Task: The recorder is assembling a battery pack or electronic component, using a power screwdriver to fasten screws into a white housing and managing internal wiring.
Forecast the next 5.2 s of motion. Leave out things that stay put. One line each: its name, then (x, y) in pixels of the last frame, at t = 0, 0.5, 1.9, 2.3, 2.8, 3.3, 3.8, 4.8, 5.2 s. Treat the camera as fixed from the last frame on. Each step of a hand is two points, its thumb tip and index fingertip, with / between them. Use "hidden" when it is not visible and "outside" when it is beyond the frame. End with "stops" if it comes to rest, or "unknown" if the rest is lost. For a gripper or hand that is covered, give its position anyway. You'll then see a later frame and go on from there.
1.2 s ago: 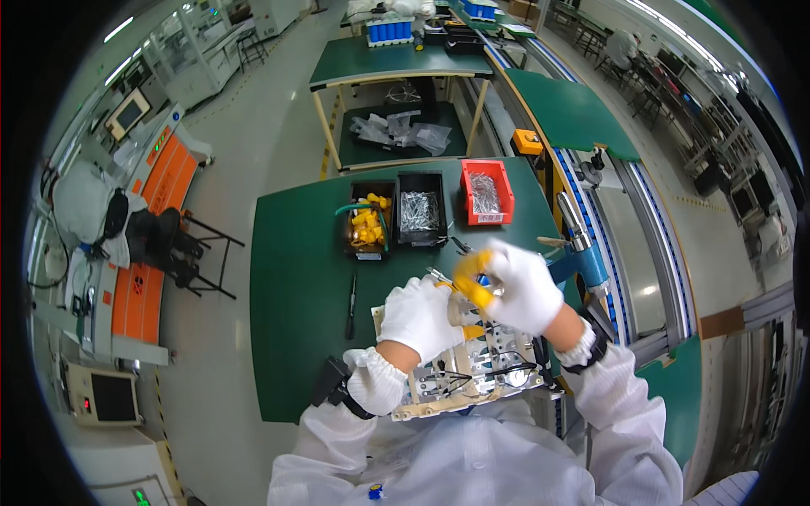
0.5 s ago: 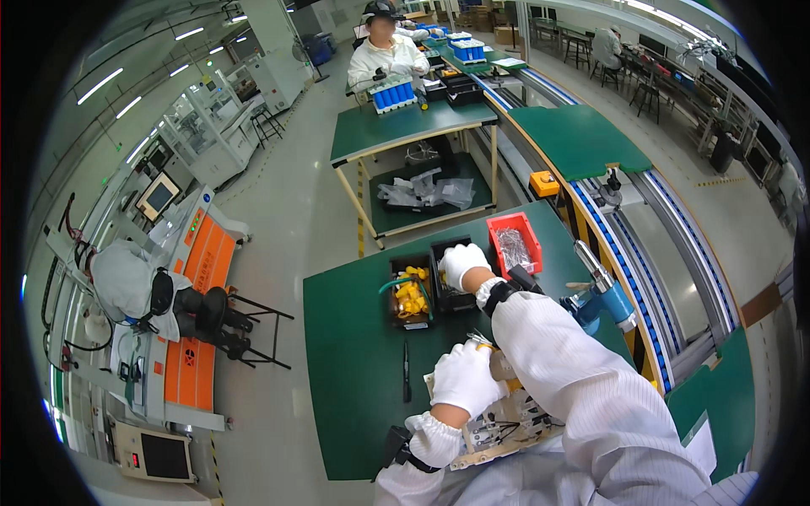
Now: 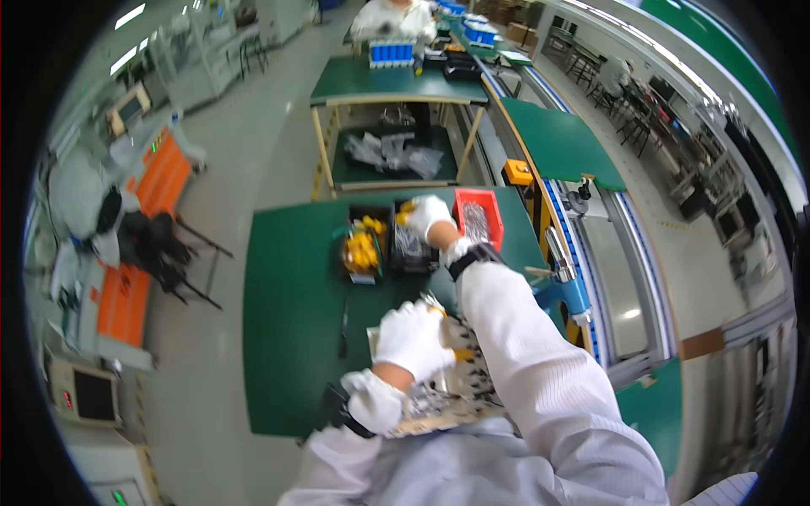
blue cordless power tool: (573, 296) (573, 296) (573, 296) (572, 275) (533, 340) (518, 350) (550, 301) (523, 214) (567, 250)
black wire bundle with white-sleeved ends: (435, 305) (456, 307) (461, 309) (461, 306) (463, 302) (464, 302) (466, 300) (452, 315) (450, 315)
left hand: (459, 351)/(446, 321) (469, 354)/(446, 324) (465, 352)/(448, 324) (467, 348)/(450, 321) (474, 348)/(451, 318) (475, 349)/(454, 318) (472, 340)/(455, 316) (461, 361)/(435, 324) (459, 362)/(434, 326)
right hand: (414, 213)/(419, 208) (486, 316)/(481, 301) (544, 341)/(551, 337) (562, 259)/(550, 259) (563, 361)/(531, 348) (536, 367)/(530, 351) (552, 318)/(534, 312) (513, 225)/(515, 220) (541, 249)/(543, 240)

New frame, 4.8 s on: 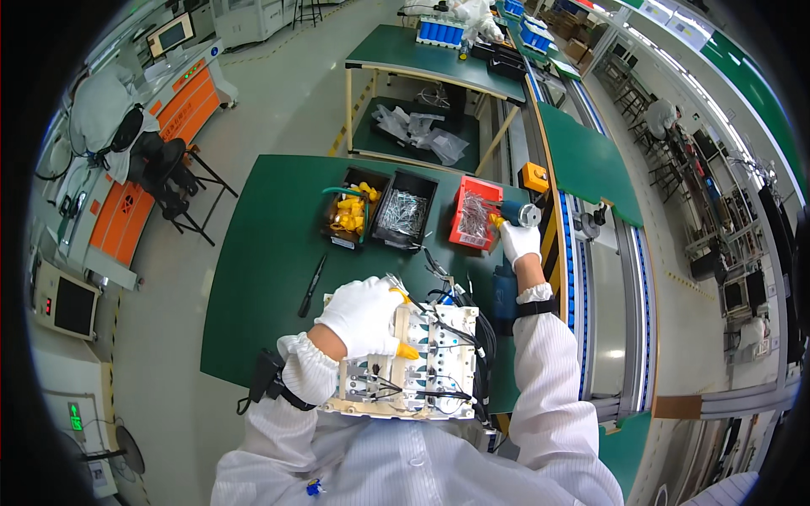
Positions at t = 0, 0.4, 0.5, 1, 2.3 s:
blue cordless power tool: (515, 214) (552, 261) (578, 309) (573, 284) (566, 287)
black wire bundle with white-sleeved ends: (411, 300) (410, 300) (417, 299) (446, 305) (448, 313)
left hand: (409, 350)/(393, 305) (408, 352)/(391, 307) (412, 352)/(398, 305) (431, 323)/(432, 307) (424, 310)/(418, 307)
right hand: (503, 223)/(508, 219) (526, 254)/(531, 245) (550, 287)/(550, 278) (545, 264)/(544, 260) (449, 330)/(458, 322)

